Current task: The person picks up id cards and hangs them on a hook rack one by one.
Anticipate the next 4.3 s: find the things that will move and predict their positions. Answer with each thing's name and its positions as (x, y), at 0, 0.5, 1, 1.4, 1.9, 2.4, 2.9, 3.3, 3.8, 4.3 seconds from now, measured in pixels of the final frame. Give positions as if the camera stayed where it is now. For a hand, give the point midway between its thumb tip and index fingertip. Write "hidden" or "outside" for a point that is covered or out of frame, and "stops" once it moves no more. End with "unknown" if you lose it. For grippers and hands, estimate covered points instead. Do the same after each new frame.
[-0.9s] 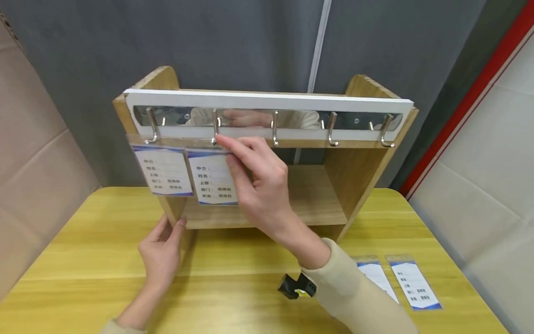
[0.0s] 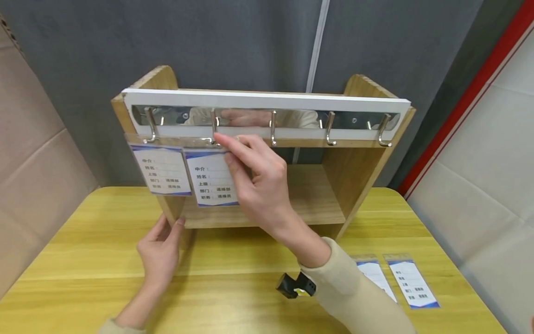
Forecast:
right hand: (218, 144) (218, 143) (221, 144) (224, 144) (232, 146) (251, 170) (272, 200) (290, 218) (311, 225) (322, 233)

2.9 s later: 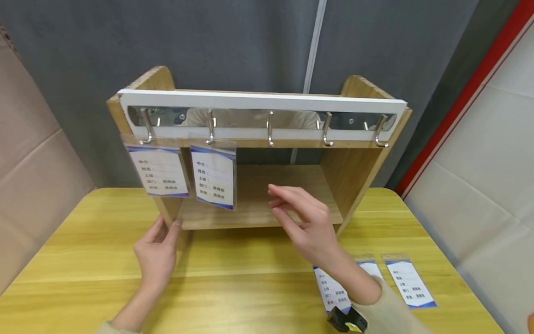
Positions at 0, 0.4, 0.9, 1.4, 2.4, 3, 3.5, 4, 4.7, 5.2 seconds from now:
right hand: (269, 201) (288, 219) (309, 226) (320, 233) (329, 257) (330, 261) (331, 262) (332, 266) (331, 270) (331, 271)

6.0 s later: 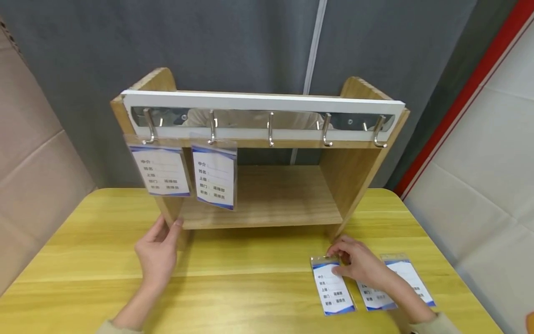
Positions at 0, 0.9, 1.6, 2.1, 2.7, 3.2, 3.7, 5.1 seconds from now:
white and blue ID card in clear sleeve: (332, 287) (323, 278) (320, 278) (309, 274) (302, 264) (296, 255) (289, 239) (279, 192)
right hand: (329, 265) (326, 257) (321, 255) (312, 249) (307, 241) (304, 232) (300, 218) (294, 172)

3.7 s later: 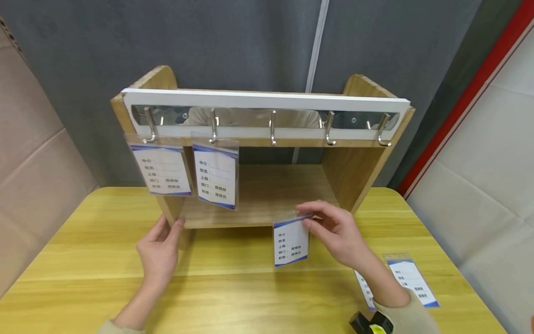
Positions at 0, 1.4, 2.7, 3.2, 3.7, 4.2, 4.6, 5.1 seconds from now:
white and blue ID card in clear sleeve: (291, 239) (281, 191) (270, 175) (271, 177) (270, 175) (268, 170) stops
right hand: (302, 218) (297, 172) (283, 148) (283, 148) (280, 148) (287, 149) (290, 155) (299, 174)

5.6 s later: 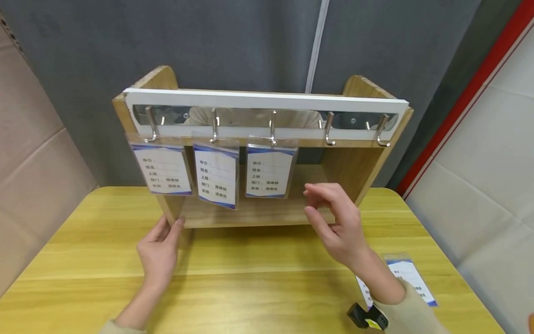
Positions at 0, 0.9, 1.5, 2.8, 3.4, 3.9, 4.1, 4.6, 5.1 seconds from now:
right hand: (307, 199) (333, 229) (347, 239) (363, 255) (368, 260) stops

